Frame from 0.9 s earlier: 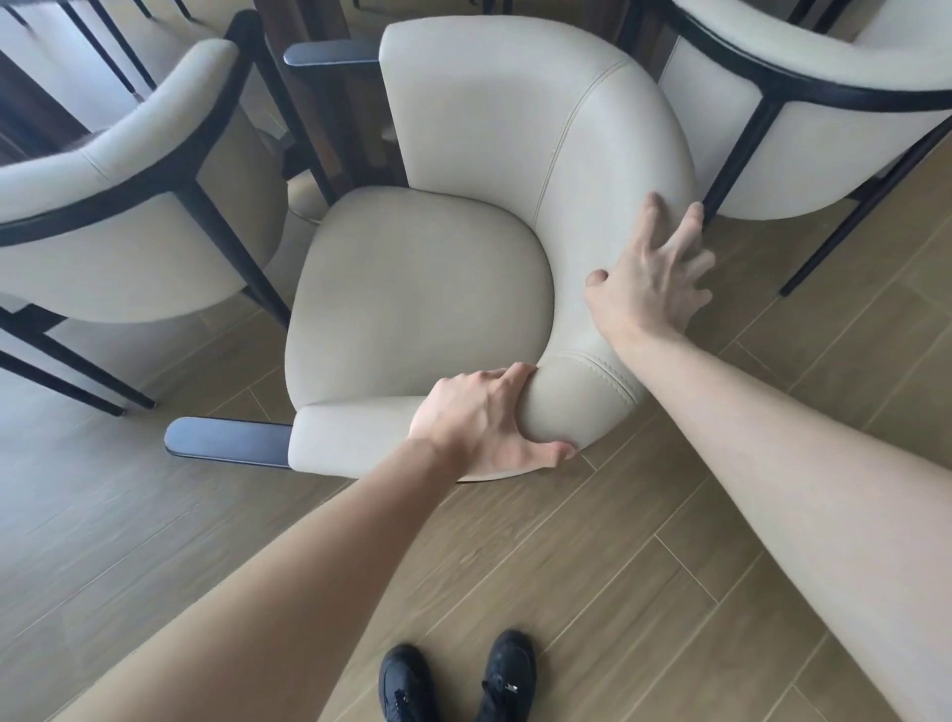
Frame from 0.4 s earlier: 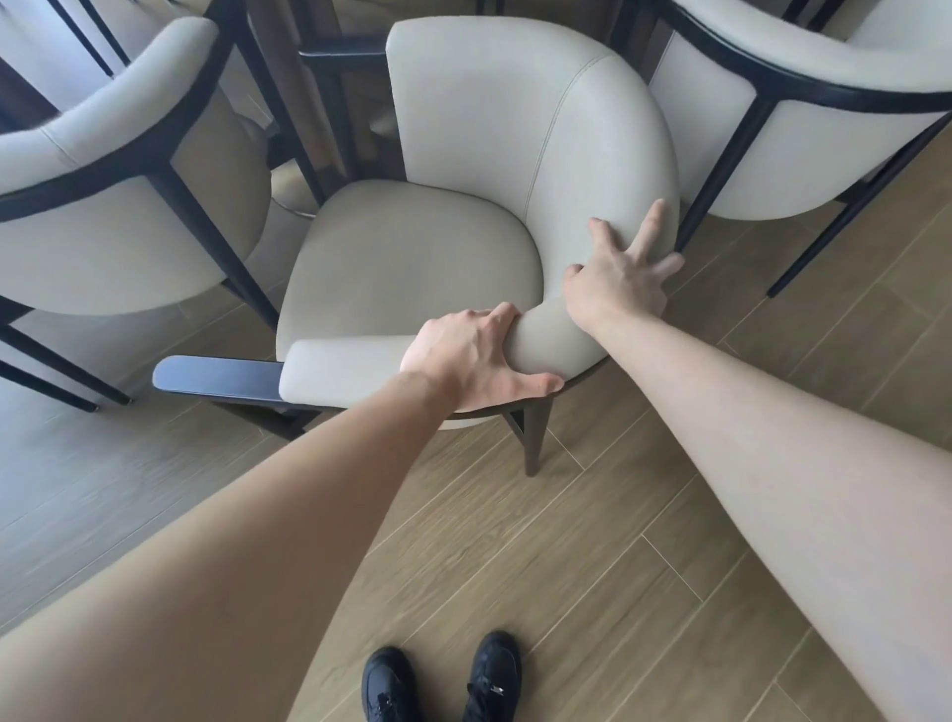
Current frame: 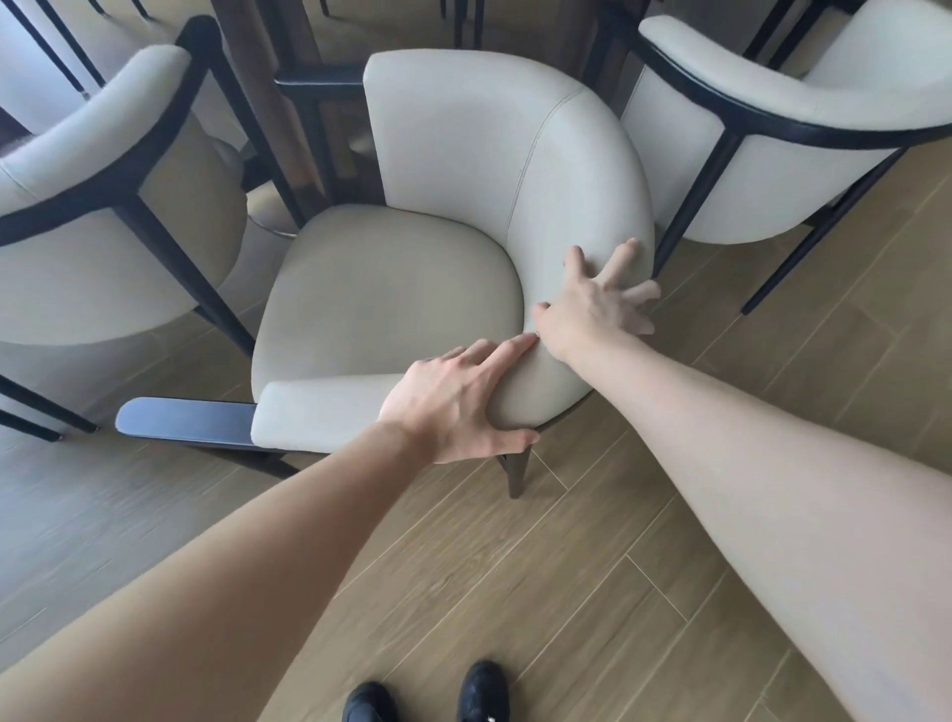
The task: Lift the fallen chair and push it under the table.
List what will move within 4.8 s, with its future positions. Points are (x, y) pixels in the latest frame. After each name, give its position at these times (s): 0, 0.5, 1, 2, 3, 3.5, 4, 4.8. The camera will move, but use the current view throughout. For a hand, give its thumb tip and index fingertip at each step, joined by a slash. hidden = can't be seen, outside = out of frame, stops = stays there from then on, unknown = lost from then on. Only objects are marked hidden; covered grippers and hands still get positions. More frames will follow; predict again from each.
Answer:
cream armchair with black frame: (431, 268) (441, 269) (443, 271) (488, 341) (490, 222) (486, 181) (487, 177) (468, 128)
left hand: (542, 437)/(532, 333) (649, 302)/(575, 225) (653, 270)/(578, 191) (631, 485)/(644, 348) (478, 339)/(538, 240) (471, 280)/(497, 182) (461, 280)/(453, 203) (434, 219)/(434, 152)
right hand: (552, 311)/(574, 269) (564, 200)/(541, 125) (525, 156)/(531, 59) (649, 278)/(692, 183) unknown

